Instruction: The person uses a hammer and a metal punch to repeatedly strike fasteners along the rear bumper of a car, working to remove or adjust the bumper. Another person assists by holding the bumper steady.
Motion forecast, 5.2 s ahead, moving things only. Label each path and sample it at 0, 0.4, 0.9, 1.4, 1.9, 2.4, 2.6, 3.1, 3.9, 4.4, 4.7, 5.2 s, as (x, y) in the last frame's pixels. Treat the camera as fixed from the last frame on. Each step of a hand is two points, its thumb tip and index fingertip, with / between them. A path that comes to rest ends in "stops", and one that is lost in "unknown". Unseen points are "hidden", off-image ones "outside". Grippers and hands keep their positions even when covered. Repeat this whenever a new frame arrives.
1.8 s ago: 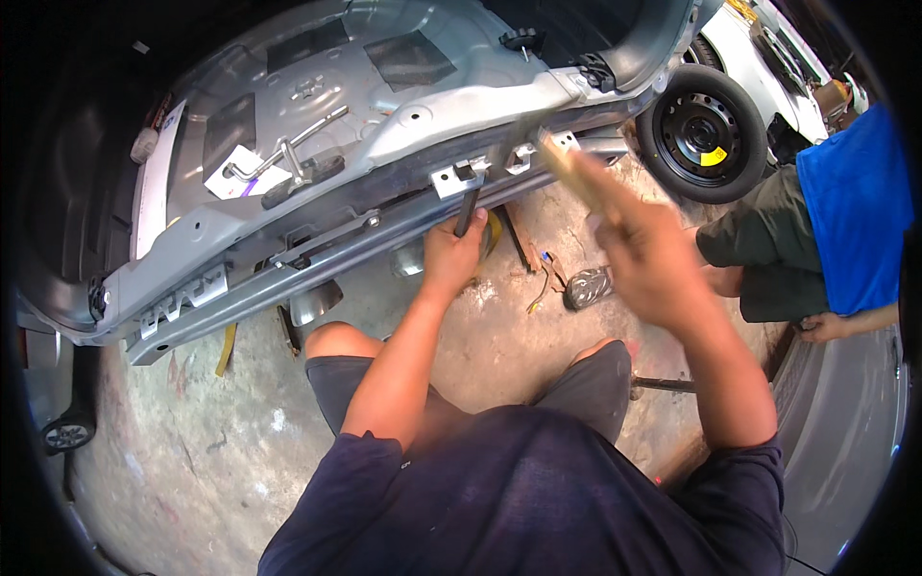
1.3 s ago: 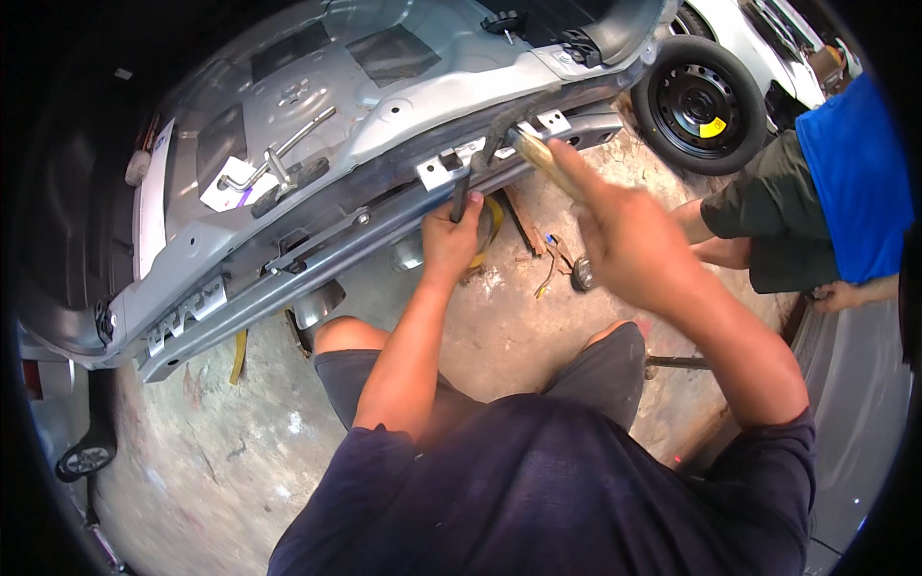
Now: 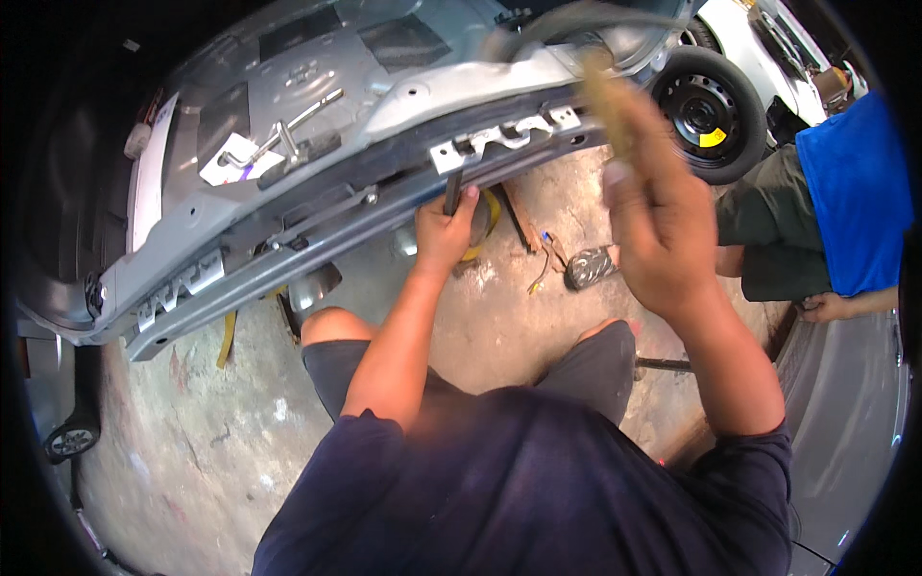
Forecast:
wooden-handled pick hammer: (614, 108) (553, 169) (625, 113) (637, 125) (552, 159) (551, 176) (599, 104) (573, 106) (587, 169) (550, 184) (591, 157) (592, 139)
long dark metal punch bar: (449, 219) (455, 226) (458, 220) (459, 223) (460, 220) (461, 222) (462, 220) (460, 215) (464, 212) (465, 217) (467, 208) (468, 199)
left hand: (473, 192)/(466, 220) (479, 192)/(473, 219) (485, 191)/(472, 218) (488, 197)/(479, 225) (488, 190)/(474, 221) (487, 194)/(471, 225) (492, 192)/(480, 221) (488, 186)/(480, 216) (489, 182)/(485, 209) (488, 185)/(482, 211) (489, 177)/(482, 207) (492, 171)/(486, 198)
right hand: (600, 185)/(592, 108) (592, 213)/(568, 153) (625, 160)/(629, 91) (642, 179)/(648, 111) (590, 196)/(575, 132) (585, 223)/(566, 182) (591, 185)/(579, 126) (589, 172)/(577, 114) (584, 223)/(589, 180) (561, 231)/(565, 201) (579, 207)/(595, 182) (577, 189)/(595, 164)

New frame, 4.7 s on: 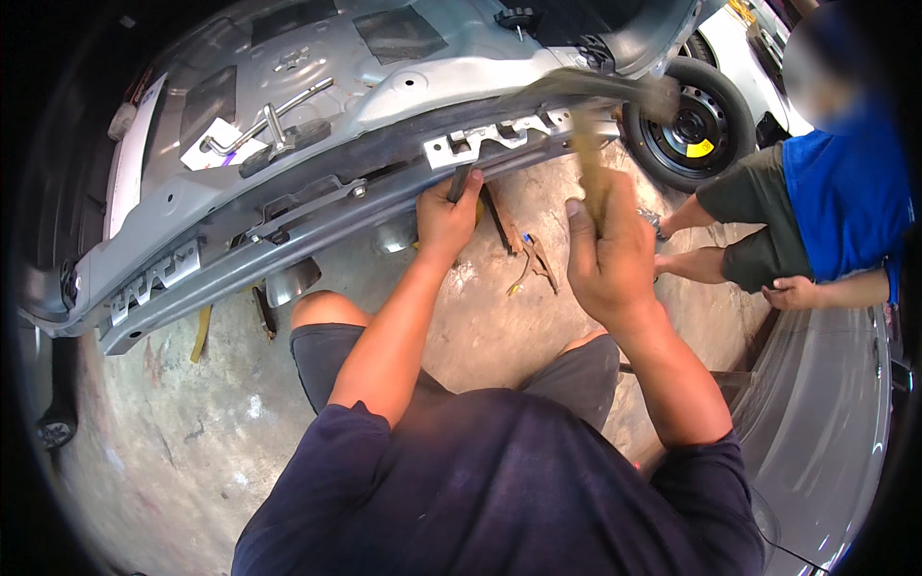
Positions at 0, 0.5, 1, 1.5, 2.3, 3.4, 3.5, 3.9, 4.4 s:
wooden-handled pick hammer: (589, 158) (593, 140) (656, 176) (616, 146) (619, 124) (613, 128) (579, 147) (592, 144) (628, 129)
long dark metal punch bar: (452, 203) (454, 194) (467, 194) (476, 197) (486, 184) (478, 189) (480, 190) (479, 188) (494, 178)
left hand: (478, 173)/(468, 203) (481, 167)/(472, 194) (496, 170)/(481, 201) (506, 170)/(491, 198) (516, 158)/(509, 178) (502, 161)/(500, 190) (501, 166)/(499, 193) (503, 162)/(498, 191) (521, 156)/(511, 182)
right hand: (574, 209)/(593, 184) (574, 191)/(594, 166) (634, 225)/(629, 202) (649, 203)/(639, 132) (655, 188)/(652, 121) (634, 185)/(637, 126) (623, 204)/(611, 145) (622, 187)/(623, 139) (653, 182)/(654, 126)

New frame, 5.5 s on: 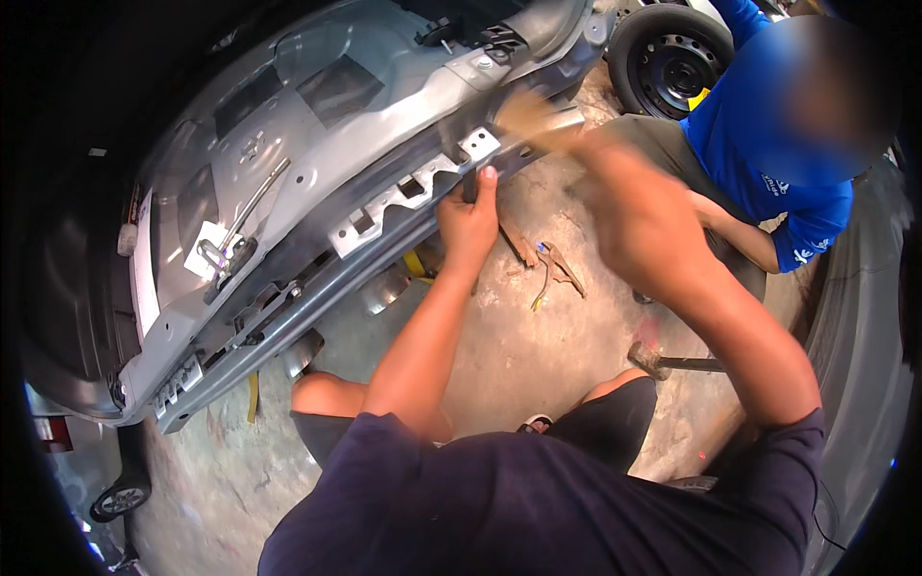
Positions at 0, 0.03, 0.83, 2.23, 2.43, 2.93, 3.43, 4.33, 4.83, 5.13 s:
wooden-handled pick hammer: (545, 130) (542, 148) (712, 47) (674, 147) (567, 157) (563, 145) (544, 151) (499, 292) (480, 282) (490, 281)
long dark metal punch bar: (470, 199) (467, 202) (463, 225) (474, 204) (471, 207) (465, 205) (465, 208) (220, 184) (292, 78) (293, 82)
left hand: (489, 176)/(490, 187) (489, 174)/(490, 186) (480, 193)/(485, 215) (492, 174)/(490, 186) (485, 177)/(486, 190) (485, 171)/(487, 191) (490, 179)/(488, 191) (330, 182)/(306, 171) (393, 133)/(372, 122) (398, 133)/(377, 121)
right hand: (602, 184)/(582, 140) (595, 196)/(574, 157) (701, 103)/(694, 58) (625, 197)/(630, 163) (594, 201)/(585, 171) (595, 189)/(589, 155) (589, 191)/(571, 158) (499, 281)/(476, 283) (484, 269)/(468, 277) (490, 265)/(473, 271)

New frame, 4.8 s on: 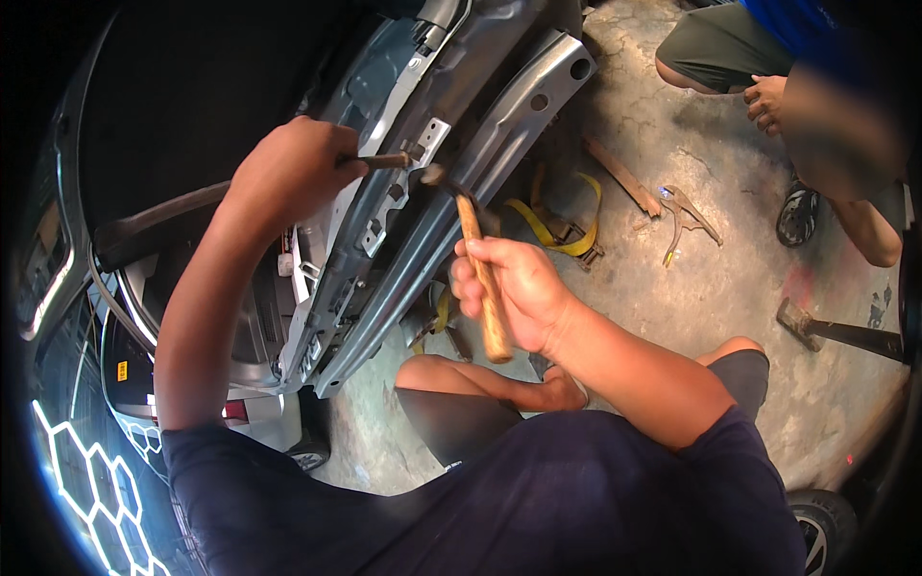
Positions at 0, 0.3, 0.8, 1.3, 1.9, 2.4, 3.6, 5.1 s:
wooden-handled pick hammer: (478, 256) (490, 253) (609, 201) (626, 214) (518, 11) (396, 70) (455, 75) (543, 303)
long dark metal punch bar: (267, 181) (266, 184) (312, 328) (203, 209) (356, 182) (467, 156) (528, 209) (381, 352)
left hand: (354, 168)/(341, 167) (353, 168)/(342, 166) (301, 268)/(332, 289) (121, 228)/(135, 221) (432, 170)/(312, 153) (641, 269)/(504, 176) (642, 308)/(627, 297) (408, 326)/(396, 304)
right hand: (475, 244)/(467, 254) (481, 239)/(473, 247) (602, 242)/(600, 206) (613, 244)/(606, 220) (618, 98)/(581, 57) (405, 44)/(403, 36) (513, 76)/(462, 51) (487, 285)/(486, 266)

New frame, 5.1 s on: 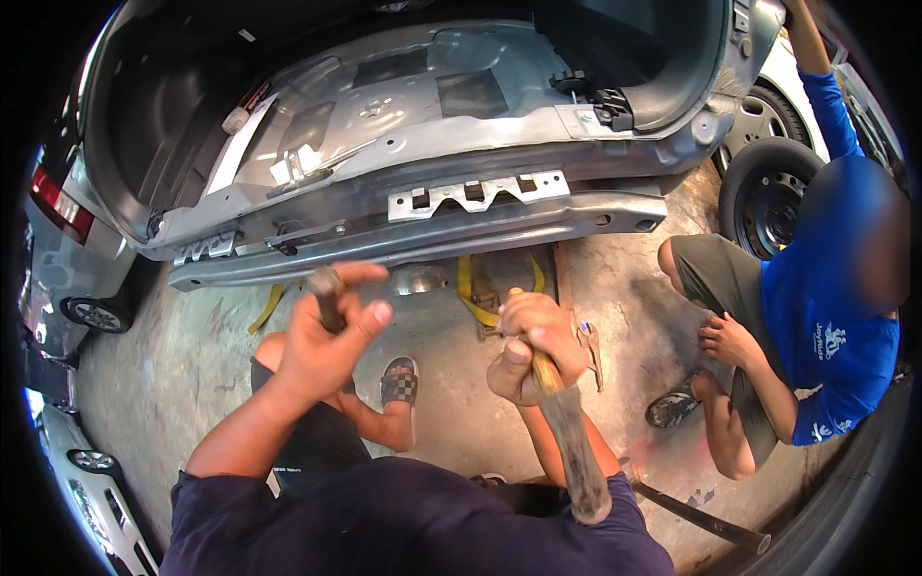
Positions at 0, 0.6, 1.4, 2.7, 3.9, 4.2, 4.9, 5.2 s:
wooden-handled pick hammer: (555, 392) (545, 252) (556, 325) (521, 348) (570, 321) (543, 282) (506, 282) (486, 304)
long dark metal punch bar: (331, 317) (353, 212) (345, 214) (351, 210) (356, 209) (353, 211) (343, 214) (342, 202)
left hand: (386, 314)/(379, 278) (415, 228)/(362, 157) (404, 224)/(366, 154) (417, 223)/(364, 168) (422, 216)/(375, 163) (420, 217)/(376, 176) (405, 222)/(378, 162) (401, 216)/(375, 163)
right hand: (503, 339)/(528, 330) (521, 258)/(534, 246) (514, 279)/(528, 258) (548, 351)/(548, 335) (600, 321)/(599, 307) (588, 292)/(591, 278) (551, 293)/(552, 273) (506, 329)/(518, 316)

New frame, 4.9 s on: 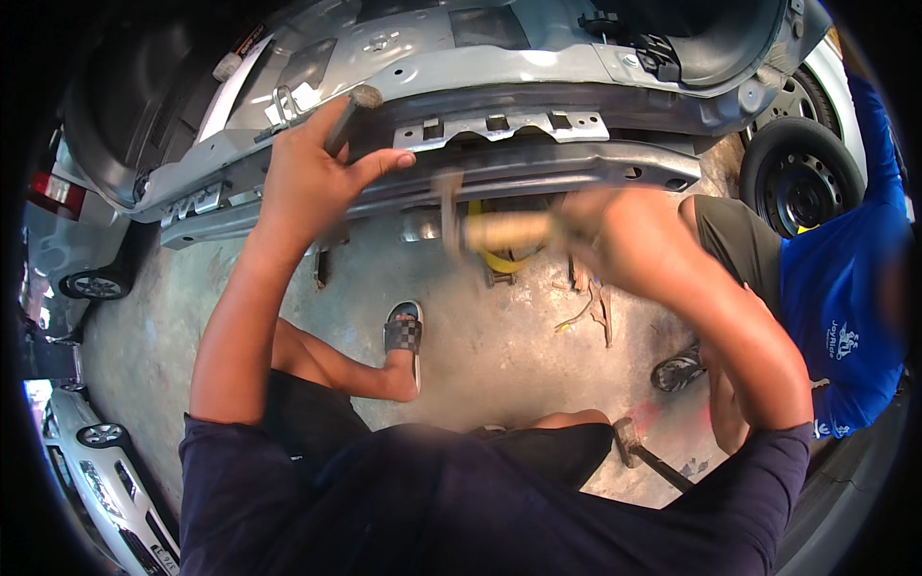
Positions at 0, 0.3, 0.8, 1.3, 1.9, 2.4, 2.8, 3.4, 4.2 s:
wooden-handled pick hammer: (519, 230) (495, 254) (525, 287) (399, 200) (414, 260) (443, 279) (424, 225) (432, 405) (427, 352)
long dark metal punch bar: (331, 156) (330, 142) (402, 32) (404, 13) outside outside outside stops
left hand: (403, 162)/(372, 96) (399, 155)/(368, 97) (415, 106)/(402, 48) (456, 45)/(423, 45) (457, 25)/(442, 22) (460, 20)/(437, 20) (454, 16)/(453, 13) (444, 12)/(446, 6) (455, 12)/(458, 6)
right hand: (569, 245)/(570, 223) (517, 283)/(530, 268) (527, 275)/(509, 275) (371, 190)/(373, 195) (386, 245)/(386, 248) (415, 262)/(406, 256) (383, 223)/(385, 226) (444, 387)/(435, 369) (422, 319)/(417, 306)

